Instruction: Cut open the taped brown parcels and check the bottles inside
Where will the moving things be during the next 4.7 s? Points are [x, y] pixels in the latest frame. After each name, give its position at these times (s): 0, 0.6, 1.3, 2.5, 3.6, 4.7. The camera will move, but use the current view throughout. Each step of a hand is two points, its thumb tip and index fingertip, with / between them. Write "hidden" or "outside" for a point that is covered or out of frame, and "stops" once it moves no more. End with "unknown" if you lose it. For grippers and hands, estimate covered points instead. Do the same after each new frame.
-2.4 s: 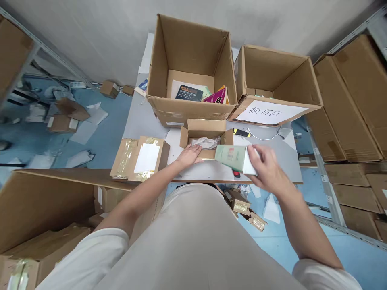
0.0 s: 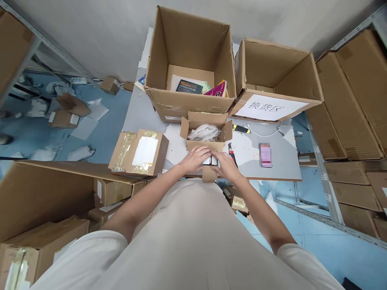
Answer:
green and white product box: [210, 166] [211, 165] [209, 163] [206, 174] [208, 176] [208, 172]
light blue bottle: hidden [210, 158] [209, 157] [222, 135] [225, 137] [227, 137]
left hand: [204, 167]/[213, 156] [208, 178]/[207, 153] [211, 168]/[209, 151] [200, 158]/[209, 149] [208, 161]/[214, 150] [203, 156]/[212, 153]
right hand: [213, 166]/[210, 154] [215, 164]/[214, 161] [207, 160]/[213, 156] [246, 114]/[241, 109] [244, 118]/[242, 110] [250, 125]/[248, 112]

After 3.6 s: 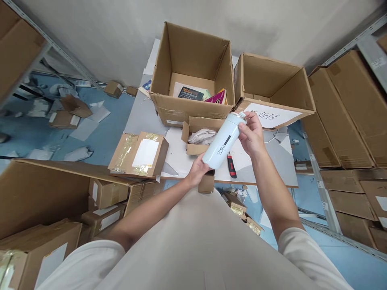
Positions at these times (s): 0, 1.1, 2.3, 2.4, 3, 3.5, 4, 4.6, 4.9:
green and white product box: [207, 178] [207, 174] [206, 171] [205, 171] [207, 172] [210, 166] stops
light blue bottle: [224, 141] [226, 141] [214, 157] [212, 157] [208, 166] hidden hidden hidden hidden
left hand: [207, 163]/[213, 153] [203, 158]/[211, 156] [201, 166]/[197, 162] [201, 166]/[196, 162] [204, 170]/[201, 166] [201, 172]/[208, 161] [214, 172]/[210, 156] [213, 173]/[210, 156] [210, 174]/[210, 157]
right hand: [242, 124]/[240, 116] [247, 130]/[245, 118] [222, 165]/[223, 155] [221, 165]/[220, 155] [210, 168]/[206, 166] [220, 173]/[214, 160] [214, 163]/[212, 156] [214, 161]/[208, 155] [211, 173]/[210, 160]

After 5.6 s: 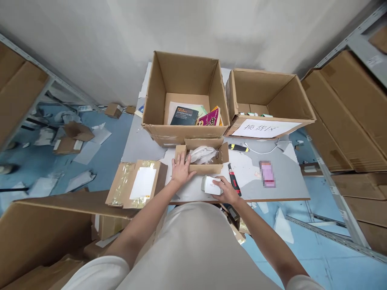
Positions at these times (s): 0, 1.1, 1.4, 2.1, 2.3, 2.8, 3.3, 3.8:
green and white product box: [212, 185] [240, 105] stops
opened brown parcel with packing wrap: [203, 155] [203, 155] [203, 155] [202, 155] [201, 169] [201, 175] [252, 194] [293, 264]
left hand: [195, 172]/[190, 156] [196, 170]/[187, 156] [196, 170]/[186, 155] [185, 169]/[185, 163] [183, 174]/[183, 169] unknown
right hand: [213, 195]/[212, 183] [238, 101]/[241, 97] [237, 107]/[240, 102] [218, 164]/[218, 160] [220, 172]/[220, 169] [211, 195]/[219, 183] [257, 215]/[266, 216] outside

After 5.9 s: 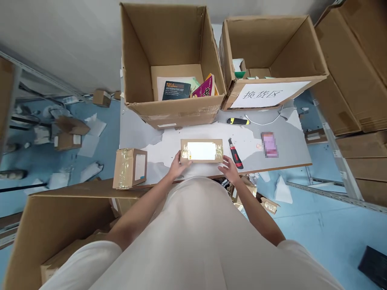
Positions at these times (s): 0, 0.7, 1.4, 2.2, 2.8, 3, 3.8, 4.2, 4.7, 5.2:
red and black utility knife: [235, 154] [235, 154] [235, 154] [235, 154] [235, 154] [235, 154] [235, 154] [235, 154] [232, 145] [235, 143]
left hand: [191, 162]/[182, 149] [184, 160]/[184, 157] [182, 170]/[182, 160] [184, 162]/[183, 158] [185, 169]/[184, 161] [183, 166]/[183, 163] unknown
right hand: [219, 167]/[223, 156] [221, 155]/[217, 152] [219, 168]/[220, 155] [217, 155]/[214, 154] [215, 167]/[214, 156] [215, 162]/[214, 158] [217, 168]/[216, 154] [216, 165]/[215, 160] [224, 150]/[223, 151] [235, 154]/[234, 142]

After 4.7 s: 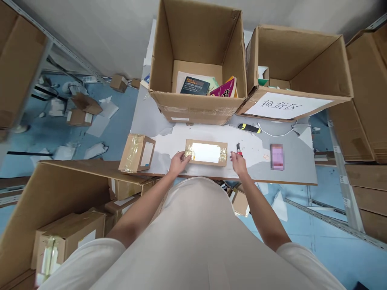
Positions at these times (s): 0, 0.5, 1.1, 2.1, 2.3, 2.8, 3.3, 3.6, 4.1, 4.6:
red and black utility knife: [239, 151] [243, 149] [205, 151] [197, 149] [198, 151] [203, 153] [243, 159] [242, 165] [243, 166] [237, 162]
left hand: [190, 156]/[188, 154] [194, 167]/[195, 157] [195, 169]/[199, 158] [196, 168]/[198, 158] [195, 169]/[196, 158] [196, 169]/[199, 159] [194, 164]/[199, 160] [205, 167]/[204, 151] [207, 166]/[207, 141] [207, 164]/[205, 140]
right hand: [232, 154]/[229, 155] [242, 160]/[243, 148] [215, 157]/[199, 150] [202, 152]/[193, 150] [205, 151]/[193, 149] [217, 155]/[203, 150] [259, 165]/[243, 157] [247, 168]/[245, 158] [244, 170]/[244, 160] [241, 168]/[238, 157]

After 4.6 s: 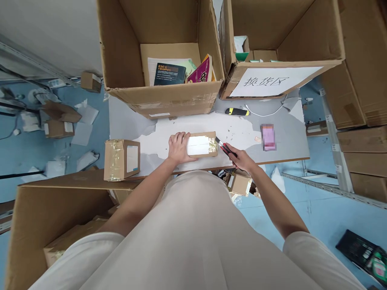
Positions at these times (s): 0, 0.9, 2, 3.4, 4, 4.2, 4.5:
red and black utility knife: [228, 151] [227, 175] [214, 157] [223, 152] [224, 149] [228, 151] [229, 162]
left hand: [196, 158]/[190, 135] [198, 158]/[192, 135] [183, 143]/[179, 130] [193, 159]/[187, 133] stops
right hand: [231, 157]/[227, 147] [227, 174]/[222, 164] [212, 159]/[212, 158] [222, 155]/[222, 143] [224, 153]/[219, 139] [227, 155]/[221, 143] [228, 162]/[223, 151]

